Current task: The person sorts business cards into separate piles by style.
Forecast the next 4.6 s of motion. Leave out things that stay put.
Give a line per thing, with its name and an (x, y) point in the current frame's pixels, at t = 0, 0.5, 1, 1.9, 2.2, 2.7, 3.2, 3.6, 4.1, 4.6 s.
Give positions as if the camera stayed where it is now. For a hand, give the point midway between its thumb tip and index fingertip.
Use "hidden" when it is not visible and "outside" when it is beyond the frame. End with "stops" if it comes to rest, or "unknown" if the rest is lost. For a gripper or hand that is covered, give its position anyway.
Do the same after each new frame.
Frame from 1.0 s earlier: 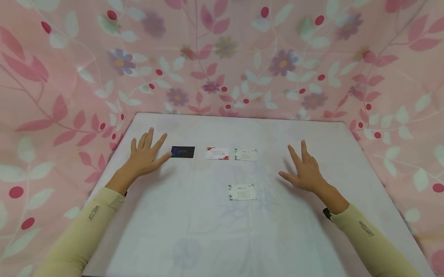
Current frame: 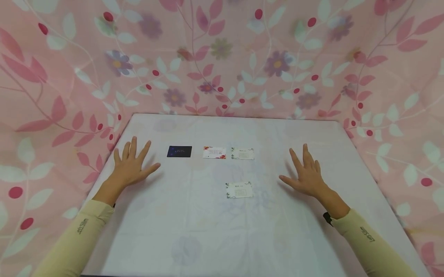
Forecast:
white business card with green leaves: (239, 190) (239, 190) (239, 190) (239, 190) (239, 190) (241, 186) (242, 175) (242, 162) (245, 150) (244, 152)
right hand: (286, 165) (283, 168) (272, 176) (243, 189) (242, 189) (244, 183) (244, 174) (246, 164) (248, 153) (247, 153)

